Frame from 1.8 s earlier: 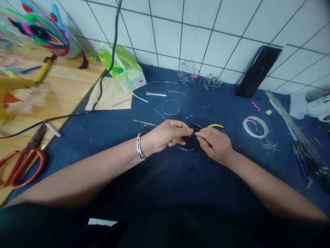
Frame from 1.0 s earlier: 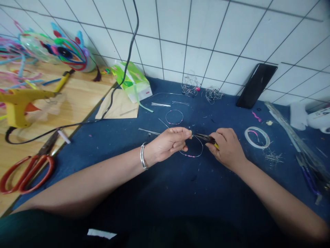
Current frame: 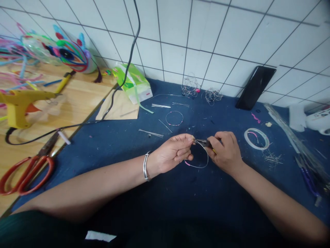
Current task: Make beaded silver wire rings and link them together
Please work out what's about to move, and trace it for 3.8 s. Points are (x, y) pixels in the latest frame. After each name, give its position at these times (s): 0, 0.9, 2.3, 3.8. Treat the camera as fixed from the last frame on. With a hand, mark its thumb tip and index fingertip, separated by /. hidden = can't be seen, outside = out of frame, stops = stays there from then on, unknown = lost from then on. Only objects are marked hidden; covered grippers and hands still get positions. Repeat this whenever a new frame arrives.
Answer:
left hand: (194, 139)/(194, 143) (193, 138)/(192, 144) (194, 139)/(190, 148) (195, 143)/(198, 143)
right hand: (206, 148)/(208, 140) (205, 148)/(206, 141) (203, 150)/(205, 149) (207, 147)/(209, 141)

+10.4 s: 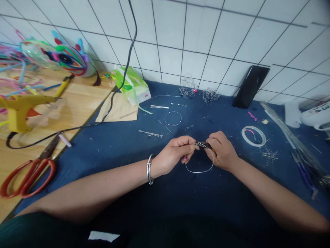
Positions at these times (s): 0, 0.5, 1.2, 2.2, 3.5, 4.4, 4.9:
yellow-handled needle-nose pliers: (206, 145) (206, 145) (208, 145) (208, 147) (204, 148) (201, 153) (200, 153)
silver wire ring with pink beads: (199, 158) (199, 157) (196, 156) (194, 153) (182, 157) stops
left hand: (196, 145)/(197, 149) (195, 145)/(196, 149) (196, 149)/(199, 150) (197, 150)/(200, 153) (175, 151)/(182, 148) (178, 152)/(185, 148) (183, 154)/(183, 155)
right hand: (206, 149)/(206, 146) (205, 149)/(207, 147) (207, 149)/(207, 144) (207, 151)/(207, 149) (203, 154)/(204, 146) (200, 158)/(199, 156) (200, 160)/(200, 155)

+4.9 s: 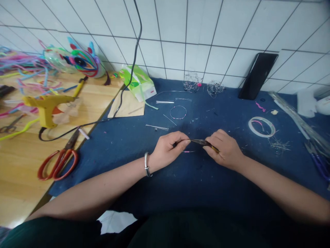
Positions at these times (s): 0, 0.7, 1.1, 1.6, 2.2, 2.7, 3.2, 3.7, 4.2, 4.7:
silver wire ring with pink beads: (188, 146) (184, 144) (184, 145) (185, 145) (184, 145) (180, 153) (181, 147) (182, 148) (182, 149) (180, 151)
left hand: (188, 142)/(189, 144) (183, 139)/(187, 140) (183, 141)/(188, 140) (183, 143)/(187, 141) (182, 143)/(187, 142) (180, 143)/(188, 144) (182, 139)/(186, 138) (182, 140)/(186, 140) stops
right hand: (206, 148)/(206, 144) (207, 146)/(205, 143) (205, 146)/(206, 141) (206, 147)/(207, 142) (207, 148)/(209, 143) (206, 153)/(205, 152) (205, 148)/(205, 145) (205, 146)/(207, 141) (206, 147)/(206, 144) (205, 148)/(205, 148)

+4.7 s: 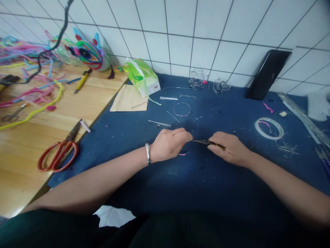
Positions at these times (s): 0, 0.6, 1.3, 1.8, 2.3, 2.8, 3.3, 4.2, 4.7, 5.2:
yellow-handled needle-nose pliers: (209, 143) (208, 137) (208, 139) (210, 141) (210, 142) (210, 139) (211, 134) (210, 140) (209, 142) (214, 131)
silver wire ring with pink beads: (183, 149) (187, 142) hidden hidden hidden (189, 143) (190, 141) (189, 149) (188, 150) (185, 139)
left hand: (184, 140)/(191, 140) (185, 136)/(189, 136) (191, 141)/(194, 138) (193, 142)/(195, 139) (193, 144)/(196, 140) (189, 137)/(191, 136) (191, 129)/(192, 133) (197, 140)/(197, 141) (196, 141)/(197, 143) (185, 131)/(189, 132)
right hand: (210, 147)/(209, 147) (210, 142)/(212, 134) (215, 144)/(216, 140) (219, 144)/(219, 143) (217, 145)/(222, 146) (215, 143)/(218, 138) (211, 138)/(213, 131) (210, 143)/(214, 137) (211, 145)/(213, 140) (214, 135)/(217, 130)

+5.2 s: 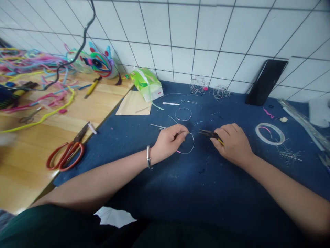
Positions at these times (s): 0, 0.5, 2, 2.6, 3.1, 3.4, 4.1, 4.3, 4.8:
yellow-handled needle-nose pliers: (214, 135) (209, 140) (207, 143) (210, 144) (214, 140) stops
silver wire ring with pink beads: (185, 143) (188, 146) (192, 147) (191, 144) (190, 142) (188, 142) (199, 154) (199, 153) (200, 149)
left hand: (186, 134)/(189, 135) (186, 139)/(191, 140) (193, 145)/(193, 142) (192, 147)/(194, 143) (186, 135)/(188, 136) (187, 133)/(188, 135) (195, 143)/(197, 150) (195, 143)/(196, 149) (194, 135)/(200, 142)
right hand: (214, 139)/(216, 135) (210, 145)/(213, 138) (218, 145)/(217, 142) (218, 148)/(218, 145) (215, 143)/(217, 140) (211, 143)/(212, 136) (206, 150)/(201, 151) (206, 150)/(201, 151) (208, 145)/(203, 146)

